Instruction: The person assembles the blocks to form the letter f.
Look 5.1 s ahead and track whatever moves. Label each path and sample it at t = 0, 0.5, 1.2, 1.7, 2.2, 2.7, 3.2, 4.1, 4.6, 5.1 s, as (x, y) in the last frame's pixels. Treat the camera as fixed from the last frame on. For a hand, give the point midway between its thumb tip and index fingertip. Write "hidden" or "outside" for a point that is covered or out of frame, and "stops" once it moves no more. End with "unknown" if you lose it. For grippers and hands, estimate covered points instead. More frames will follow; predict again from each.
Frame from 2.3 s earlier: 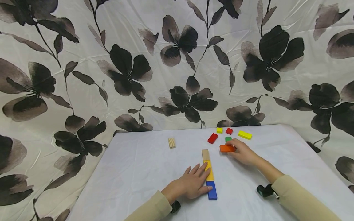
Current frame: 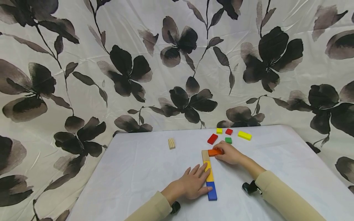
striped natural wood block: (171, 144) (171, 144) (171, 144) (171, 144) (171, 144) (171, 142) (170, 142) (174, 145) (182, 150) (190, 153)

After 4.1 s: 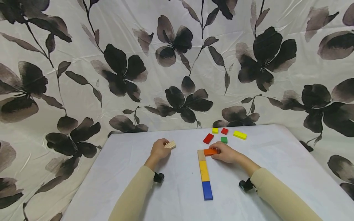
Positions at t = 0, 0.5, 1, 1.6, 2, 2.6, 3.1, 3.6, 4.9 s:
striped natural wood block: (170, 145) (178, 150) (185, 153) (191, 154) stops
left hand: (164, 146) (172, 151) (180, 153) (185, 154) (185, 154) (186, 154) (186, 154) (187, 154) (188, 164)

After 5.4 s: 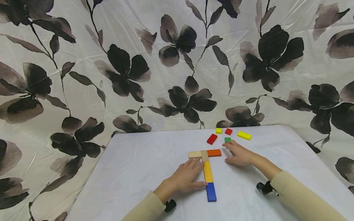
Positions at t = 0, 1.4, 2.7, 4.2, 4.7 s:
red rectangular block: (212, 139) (212, 139) (210, 140) (205, 144) (205, 144)
right hand: (217, 152) (210, 138) (205, 140) (201, 141) (200, 142)

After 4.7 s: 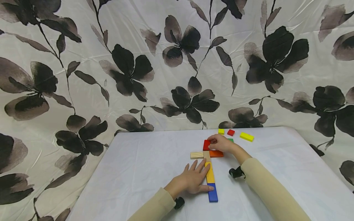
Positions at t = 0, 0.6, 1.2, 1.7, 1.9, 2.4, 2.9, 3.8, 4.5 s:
right hand: (202, 143) (202, 143) (201, 144) (201, 144) (201, 144) (200, 143) (208, 145) (233, 142) (243, 138)

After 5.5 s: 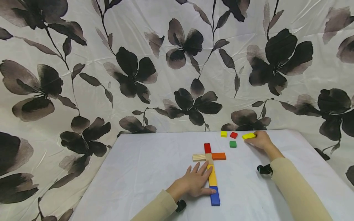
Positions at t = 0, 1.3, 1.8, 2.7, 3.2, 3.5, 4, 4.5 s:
long lemon-yellow block: (249, 136) (245, 137) (234, 137) (218, 137) (214, 137) (213, 137) (211, 137) (210, 138)
right hand: (245, 137) (239, 137) (229, 137) (213, 137) (209, 138) (208, 138) (206, 135) (205, 136)

